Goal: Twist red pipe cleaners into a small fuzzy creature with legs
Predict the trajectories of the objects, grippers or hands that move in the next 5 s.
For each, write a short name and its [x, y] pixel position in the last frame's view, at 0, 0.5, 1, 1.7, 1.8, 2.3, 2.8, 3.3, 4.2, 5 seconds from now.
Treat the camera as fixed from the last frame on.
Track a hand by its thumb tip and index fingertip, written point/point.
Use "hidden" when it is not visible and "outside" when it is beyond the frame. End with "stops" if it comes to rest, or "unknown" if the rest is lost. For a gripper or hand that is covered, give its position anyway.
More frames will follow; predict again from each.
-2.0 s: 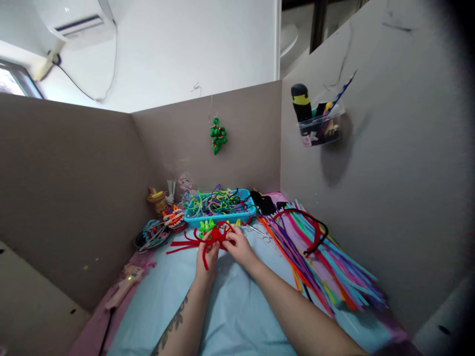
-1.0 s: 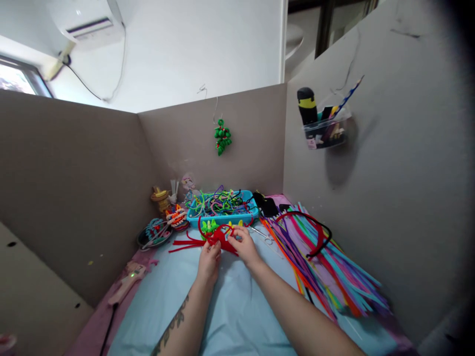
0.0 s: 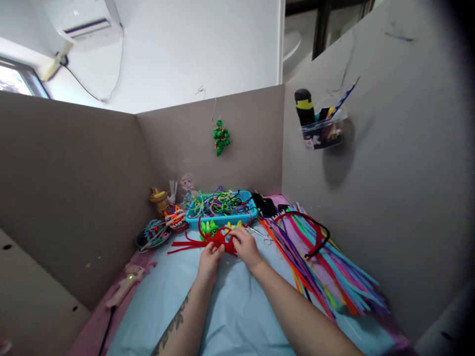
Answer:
right hand: [236, 237]/[227, 235] [234, 240]/[225, 237] [231, 242]/[225, 243] [227, 248]/[225, 248] [227, 247]/[223, 245] [230, 240]/[224, 235] [224, 246]/[222, 250] [227, 243]/[223, 238] [231, 241]/[229, 245] [227, 242]/[225, 238]

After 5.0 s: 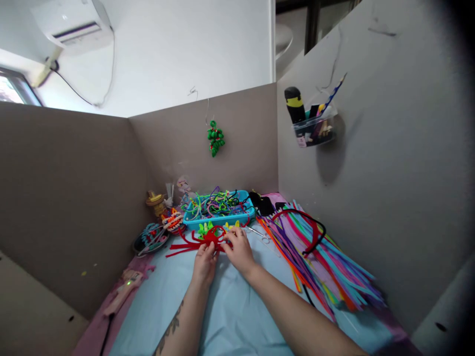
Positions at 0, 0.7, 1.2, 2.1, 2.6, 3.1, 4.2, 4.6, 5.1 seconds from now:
red pipe cleaner creature: [211, 237] [216, 243] [215, 245] [216, 242] [221, 246] [222, 248] [223, 236] stops
left hand: [215, 243]/[211, 244] [220, 246]/[214, 241] [219, 246]/[215, 240] [220, 247]/[214, 238] [223, 250]/[220, 241] [221, 248]/[215, 239] [232, 252]/[230, 249] [231, 250]/[231, 250] [225, 249]/[224, 248]
right hand: [224, 243]/[222, 240] [225, 244]/[220, 247] [229, 240]/[225, 236] [225, 244]/[226, 246] [225, 240]/[227, 241] [224, 242]/[228, 246] [230, 232]/[230, 232] [228, 234]/[229, 238] [227, 234]/[225, 238]

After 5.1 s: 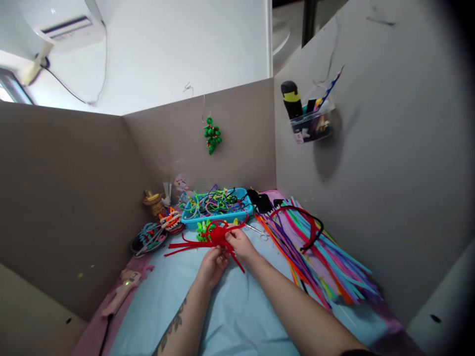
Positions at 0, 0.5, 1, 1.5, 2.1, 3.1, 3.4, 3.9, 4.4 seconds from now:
left hand: [223, 248]/[223, 246] [222, 248]/[221, 248] [221, 248]/[221, 248] [219, 246]/[208, 235] [219, 245]/[213, 235] [217, 245]/[213, 236] [216, 244]/[213, 236] [217, 244]/[213, 235] [219, 246]/[217, 235]

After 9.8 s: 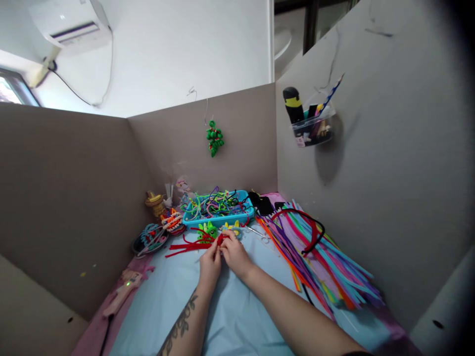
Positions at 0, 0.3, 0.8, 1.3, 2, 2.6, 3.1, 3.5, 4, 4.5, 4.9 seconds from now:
left hand: [221, 250]/[220, 240] [220, 251]/[221, 241] [219, 251]/[220, 240] [216, 242]/[214, 238] [225, 252]/[222, 240] [226, 253]/[223, 241] [215, 246]/[211, 238] [220, 247]/[217, 242] [222, 247]/[223, 247] [220, 247]/[221, 245] [211, 242]/[216, 240]
right hand: [224, 247]/[220, 250] [224, 248]/[221, 252] [223, 249]/[219, 253] [229, 234]/[228, 236] [228, 239]/[229, 243] [226, 237]/[229, 241] [228, 237]/[230, 236] unknown

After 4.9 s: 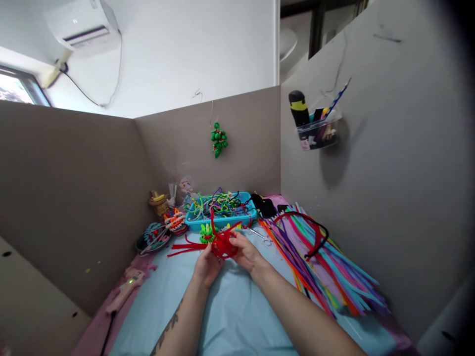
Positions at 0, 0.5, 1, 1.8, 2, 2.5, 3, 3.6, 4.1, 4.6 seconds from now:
red pipe cleaner creature: [224, 242] [224, 243] [218, 242] [215, 243] [214, 245] [214, 243] [211, 246] [215, 250] [214, 247] [213, 252]
left hand: [213, 242]/[218, 241] [213, 243]/[212, 239] [224, 247]/[215, 236] [204, 240]/[208, 241] [203, 240]/[207, 241] [206, 241]/[208, 237] [198, 241]/[199, 243] [203, 241]/[204, 243] [201, 241]/[202, 243] [207, 242]/[208, 242]
right hand: [230, 239]/[229, 232] [229, 238]/[233, 230] [227, 237]/[232, 231] [226, 241]/[233, 233] [227, 239]/[232, 234] [225, 242]/[231, 239] [219, 247]/[224, 245] [224, 242]/[225, 250] [222, 246]/[224, 252] [228, 238]/[230, 244]

